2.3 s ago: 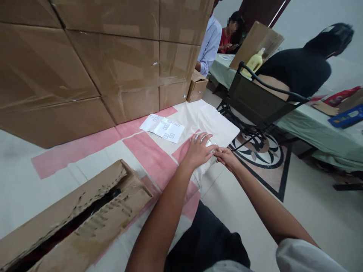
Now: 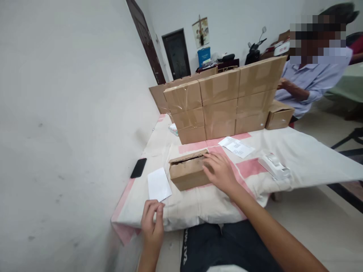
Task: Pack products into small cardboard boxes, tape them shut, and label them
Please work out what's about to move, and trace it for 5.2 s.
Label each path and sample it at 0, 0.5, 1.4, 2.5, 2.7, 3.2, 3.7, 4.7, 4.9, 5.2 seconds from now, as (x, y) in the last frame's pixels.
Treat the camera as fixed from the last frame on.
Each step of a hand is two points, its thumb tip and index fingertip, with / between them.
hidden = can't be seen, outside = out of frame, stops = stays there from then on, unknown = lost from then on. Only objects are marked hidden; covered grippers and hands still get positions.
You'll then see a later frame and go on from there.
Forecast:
small cardboard box with torn flaps: (190, 171) (188, 169) (188, 171) (190, 170) (190, 171) (193, 166) (186, 154) stops
white sheet of small labels: (236, 147) (236, 147) (236, 147) (236, 147) (236, 147) (231, 146) (228, 144) (220, 149) (226, 149) (225, 145)
strip of clear tape: (161, 202) (185, 174) (188, 162) (190, 157) (189, 158) (182, 153) stops
left hand: (160, 208)/(165, 210) (185, 171)/(182, 172) (189, 163)/(188, 160) (188, 157)/(189, 153) (189, 161)/(188, 152) (191, 165)/(190, 160) (237, 166)/(241, 167) (220, 152)/(220, 154) (217, 152)/(219, 154) (221, 154)/(212, 146)
right hand: (205, 168)/(202, 164) (193, 163)/(192, 157) (193, 162)/(192, 159) (194, 162)/(192, 159) (193, 162)/(192, 160) (227, 155)/(232, 147) (226, 148)/(225, 149) (222, 154)/(221, 153) (229, 149)/(230, 144) (226, 149)/(227, 147)

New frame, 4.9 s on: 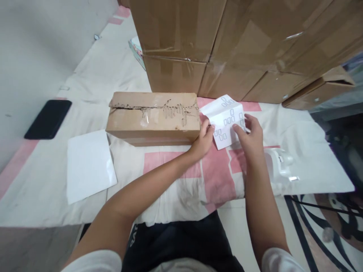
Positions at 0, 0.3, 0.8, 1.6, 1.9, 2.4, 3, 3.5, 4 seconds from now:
small cardboard box with torn flaps: (154, 117) (154, 117) (154, 117) (154, 117) (154, 117) (154, 117) (154, 117) (159, 112) (161, 112)
white sheet of small labels: (225, 121) (228, 115) (238, 124) (231, 123) (224, 119) stops
small white label sticker: hidden hidden hidden hidden hidden (222, 132) (196, 121) (195, 124) (201, 121)
left hand: (213, 125)/(214, 129) (217, 130)/(209, 111) (221, 133)/(226, 125) (211, 122)/(216, 124) (213, 123)/(219, 119) (220, 135)/(229, 124) (207, 90)/(203, 79) (193, 101)/(185, 101) (195, 104)/(188, 102)
right hand: (234, 125)/(238, 117) (232, 126)/(232, 120) (222, 130)/(224, 127) (237, 129)/(241, 124) (236, 126)/(239, 122) (221, 132)/(220, 133) (194, 120)/(198, 127) (191, 122)/(198, 128) (196, 119)/(203, 128)

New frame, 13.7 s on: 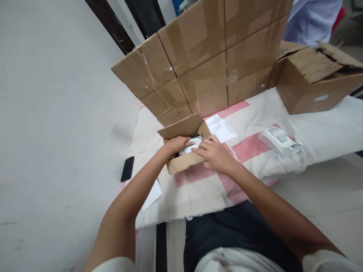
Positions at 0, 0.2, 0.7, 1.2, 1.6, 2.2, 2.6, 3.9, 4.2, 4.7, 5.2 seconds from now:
small cardboard box with tabbed flaps: (184, 144) (183, 148) (182, 147) (184, 146) (183, 146) (178, 147) (178, 147) (178, 147) (178, 147) (178, 147) (184, 142)
strip of clear tape: hidden hidden hidden hidden hidden hidden (301, 152) (253, 132) (231, 127) (157, 123) (184, 127)
left hand: (195, 145)/(190, 147) (190, 145)/(184, 146) (163, 148)/(162, 135) (183, 160)/(179, 144) (185, 155)/(182, 142) (288, 159)/(282, 130) (286, 157)/(276, 126) (248, 125)/(248, 126) (228, 124)/(227, 118) (156, 120)/(158, 127) (187, 127)/(184, 134)
right hand: (205, 158)/(192, 151) (206, 155)/(196, 149) (200, 137)/(203, 123) (200, 135)/(198, 129) (257, 140)/(254, 133) (280, 136)/(289, 144) (298, 143)/(331, 156) (261, 137)/(275, 155) (231, 128)/(245, 145) (207, 120)/(214, 121) (194, 130)/(190, 131)

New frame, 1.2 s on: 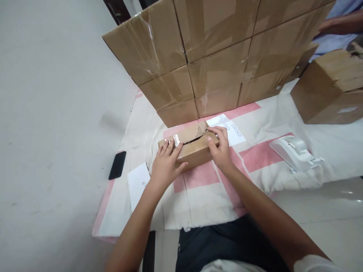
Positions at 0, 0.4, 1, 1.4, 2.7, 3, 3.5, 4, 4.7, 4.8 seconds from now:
strip of clear tape: hidden hidden hidden (324, 169) (278, 143) (256, 135) (164, 119) (193, 126) (193, 133) (194, 134)
left hand: (185, 163)/(181, 144) (189, 159)/(187, 143) (301, 172)/(300, 141) (299, 170)/(293, 136) (276, 134)/(273, 135) (255, 131)/(254, 123) (162, 115)/(164, 124) (196, 126)/(191, 135) (194, 135)/(191, 135) (194, 137)/(192, 135)
right hand: (209, 138)/(207, 130) (280, 152)/(278, 143) (300, 148)/(307, 158) (326, 160)/outside (292, 151)/(307, 175) (258, 136)/(274, 159) (221, 121)/(228, 123) (201, 131)/(197, 131) stops

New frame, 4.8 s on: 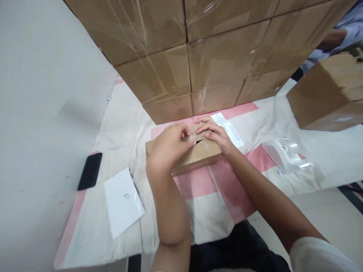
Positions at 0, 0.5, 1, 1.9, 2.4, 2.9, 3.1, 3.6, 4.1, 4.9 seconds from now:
small cardboard box with tabbed flaps: (185, 150) (186, 150) (186, 149) (190, 148) (171, 151) stops
white sheet of small labels: (229, 130) (229, 130) (229, 130) (218, 130) (230, 109) (236, 107) (230, 107) (228, 113) (233, 120) (233, 143)
strip of clear tape: (192, 138) (192, 137) (192, 137) (206, 140) hidden hidden hidden hidden hidden hidden
left hand: (192, 141)/(190, 139) (194, 140)/(187, 122) (193, 134)/(189, 122) (203, 145)/(189, 118) (204, 150)/(214, 127) (234, 134)/(237, 104) (229, 130)/(233, 100) (228, 121)/(228, 109) (220, 104)/(218, 110) (230, 129)/(226, 117)
right hand: (204, 134)/(197, 133) (205, 134)/(198, 134) (206, 135)/(198, 135) (221, 133)/(228, 119) (234, 110)/(231, 110) (242, 110)/(235, 105) (234, 120)/(224, 115) (234, 121)/(228, 119) (241, 115)/(240, 119) (227, 132)/(231, 138)

